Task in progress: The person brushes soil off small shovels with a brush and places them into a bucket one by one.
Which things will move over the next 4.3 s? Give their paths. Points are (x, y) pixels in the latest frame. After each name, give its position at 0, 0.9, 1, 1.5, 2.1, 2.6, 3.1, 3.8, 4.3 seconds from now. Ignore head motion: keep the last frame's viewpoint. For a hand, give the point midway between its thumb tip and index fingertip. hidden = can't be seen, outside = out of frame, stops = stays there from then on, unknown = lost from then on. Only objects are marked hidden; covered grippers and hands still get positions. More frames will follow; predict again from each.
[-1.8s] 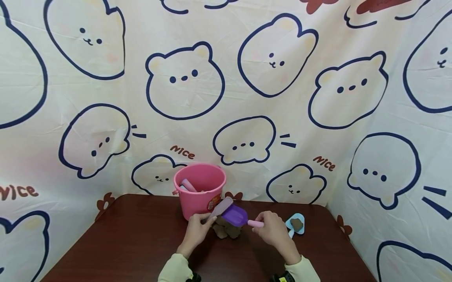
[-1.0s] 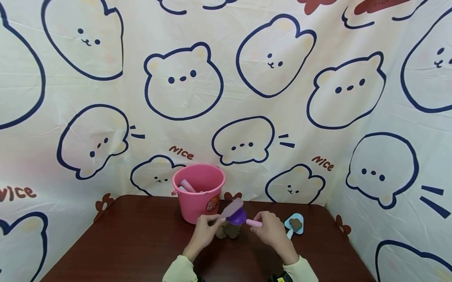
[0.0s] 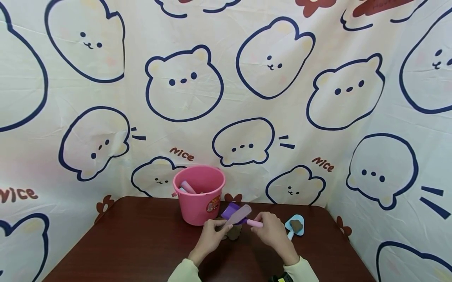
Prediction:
mauve cleaning brush: (238, 215) (230, 213) (229, 213) (224, 211) (219, 209) (220, 207) (222, 205) (229, 206) (235, 209)
purple shovel with pink handle: (240, 219) (241, 220) (241, 220) (241, 220) (244, 216) (250, 213) (251, 212) (242, 216) (240, 216)
left hand: (228, 224) (220, 221) (219, 221) (215, 220) (210, 220) (211, 218) (214, 215) (219, 214) (225, 218)

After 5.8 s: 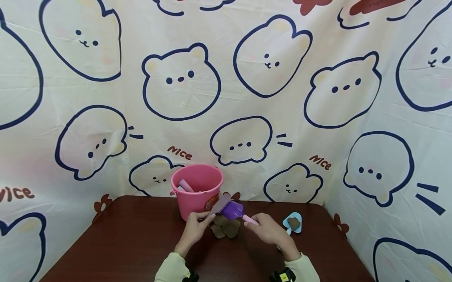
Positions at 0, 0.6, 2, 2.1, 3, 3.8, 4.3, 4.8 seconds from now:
mauve cleaning brush: (220, 205) (221, 201) (229, 204) (228, 204) (219, 203) (227, 204) (234, 206) (231, 206)
left hand: (211, 214) (212, 211) (219, 213) (218, 213) (211, 213) (217, 212) (224, 215) (221, 215)

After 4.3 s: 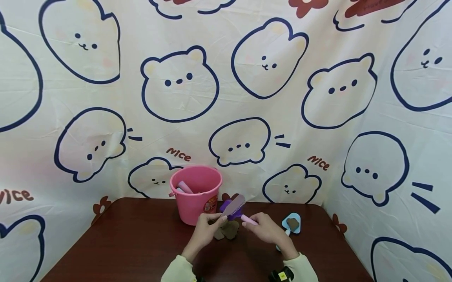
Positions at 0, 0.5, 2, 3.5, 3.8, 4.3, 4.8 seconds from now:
mauve cleaning brush: (232, 207) (229, 207) (216, 205) (219, 209) stops
purple shovel with pink handle: (238, 215) (239, 214) (242, 209) (207, 184) stops
left hand: (223, 216) (220, 216) (208, 215) (210, 218) stops
right hand: (240, 227) (242, 228) (247, 223) (206, 182) (203, 183) stops

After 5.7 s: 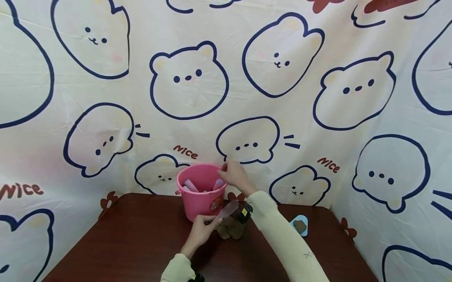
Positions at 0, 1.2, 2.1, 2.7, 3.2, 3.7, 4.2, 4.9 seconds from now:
mauve cleaning brush: (227, 211) (227, 211) (226, 210) (227, 209) (228, 209) (232, 209) (240, 214) (241, 217)
light blue shovel: (300, 226) (298, 226) (292, 222) (284, 213) (268, 210) (251, 218) (245, 221) (243, 222)
left hand: (217, 219) (218, 220) (217, 219) (217, 218) (218, 217) (222, 217) (230, 222) (230, 224)
right hand: (215, 173) (282, 236) (294, 238) (287, 228) (273, 224) (257, 229) (251, 230) (250, 230)

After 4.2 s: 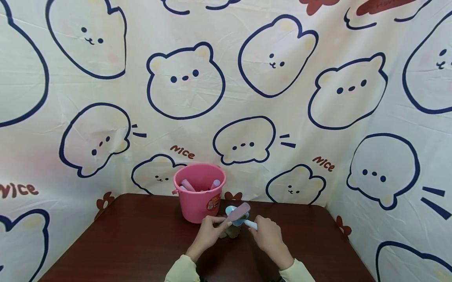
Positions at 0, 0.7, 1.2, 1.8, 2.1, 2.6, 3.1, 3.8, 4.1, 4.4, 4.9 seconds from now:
mauve cleaning brush: (237, 213) (238, 216) (231, 214) (225, 210) (223, 208) (227, 206) (236, 211) (239, 215) (235, 213) (230, 212) (223, 210)
left hand: (227, 221) (227, 224) (221, 221) (215, 217) (213, 217) (218, 216) (226, 218) (229, 222) (225, 222) (220, 220) (214, 219)

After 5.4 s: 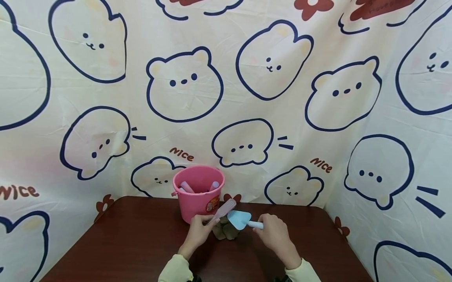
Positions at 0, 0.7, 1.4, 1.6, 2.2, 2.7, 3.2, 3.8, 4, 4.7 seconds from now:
mauve cleaning brush: (224, 209) (238, 215) (237, 215) (237, 216) (234, 214) (227, 212) (222, 211) (221, 208) (222, 208) (231, 208)
light blue shovel: (244, 221) (240, 223) (239, 221) (239, 221) (239, 220) (243, 220) (244, 220) (254, 213) (254, 212) (245, 218)
left hand: (215, 218) (228, 223) (227, 223) (227, 223) (224, 222) (217, 220) (212, 220) (212, 217) (213, 217) (222, 217)

